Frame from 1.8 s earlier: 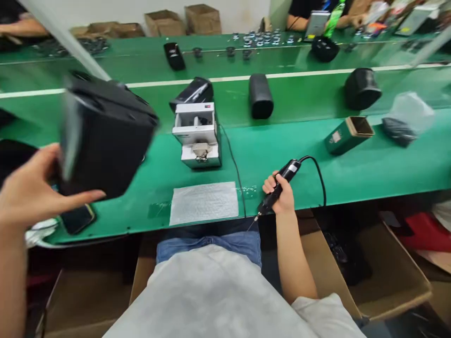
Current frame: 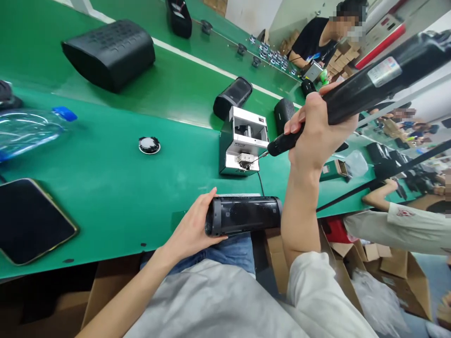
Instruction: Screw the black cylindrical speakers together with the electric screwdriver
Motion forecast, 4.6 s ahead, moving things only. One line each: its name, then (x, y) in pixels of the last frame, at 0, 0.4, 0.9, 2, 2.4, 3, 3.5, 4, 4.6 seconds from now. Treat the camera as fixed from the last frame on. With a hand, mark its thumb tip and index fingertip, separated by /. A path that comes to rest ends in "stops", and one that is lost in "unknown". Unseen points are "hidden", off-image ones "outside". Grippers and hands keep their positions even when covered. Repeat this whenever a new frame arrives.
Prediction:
black electric screwdriver: (342, 101) (334, 113) (342, 163) (302, 159) (367, 124) (382, 149) (359, 159) (374, 146) (318, 147)
right hand: (321, 74)/(320, 96) (316, 87)/(320, 102) (316, 125)/(359, 116) (254, 160)/(274, 147) (342, 94)/(334, 117) (344, 128)/(359, 130) (306, 149)/(317, 149) (327, 132)/(332, 133) (266, 154)/(278, 150)

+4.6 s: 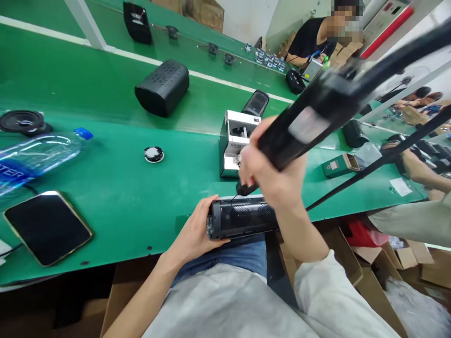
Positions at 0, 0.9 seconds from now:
black electric screwdriver: (289, 136) (352, 148)
right hand: (238, 149)/(254, 144) (285, 147)/(298, 134)

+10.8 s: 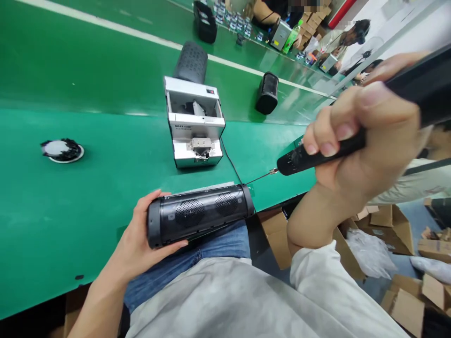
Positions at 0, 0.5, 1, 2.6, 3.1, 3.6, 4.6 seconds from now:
black electric screwdriver: (377, 117) (301, 144) (314, 136) hidden (99, 294) hidden (269, 12)
black cylindrical speaker: (201, 214) (202, 209) (202, 205) (204, 217) (206, 217) (207, 217) (209, 208)
right hand: (338, 84)/(382, 83) (269, 138)/(272, 147) (278, 139)/(282, 147) unknown

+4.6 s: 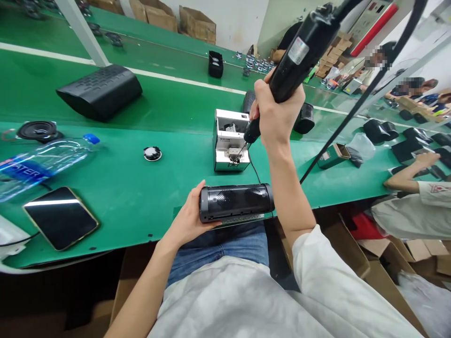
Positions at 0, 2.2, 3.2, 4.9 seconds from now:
black electric screwdriver: (285, 80) hidden (304, 93) (366, 150)
black cylindrical speaker: (237, 202) (226, 207) (237, 201) hidden
left hand: (217, 220)/(205, 181) (225, 213)/(216, 178) (219, 219)/(205, 180) unknown

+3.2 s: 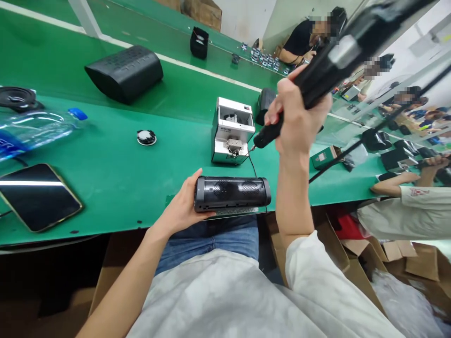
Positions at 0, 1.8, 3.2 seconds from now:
black electric screwdriver: (317, 80) (375, 142) (443, 200)
right hand: (280, 70)/(288, 81) (330, 166)/(318, 126) (422, 171)/(449, 191)

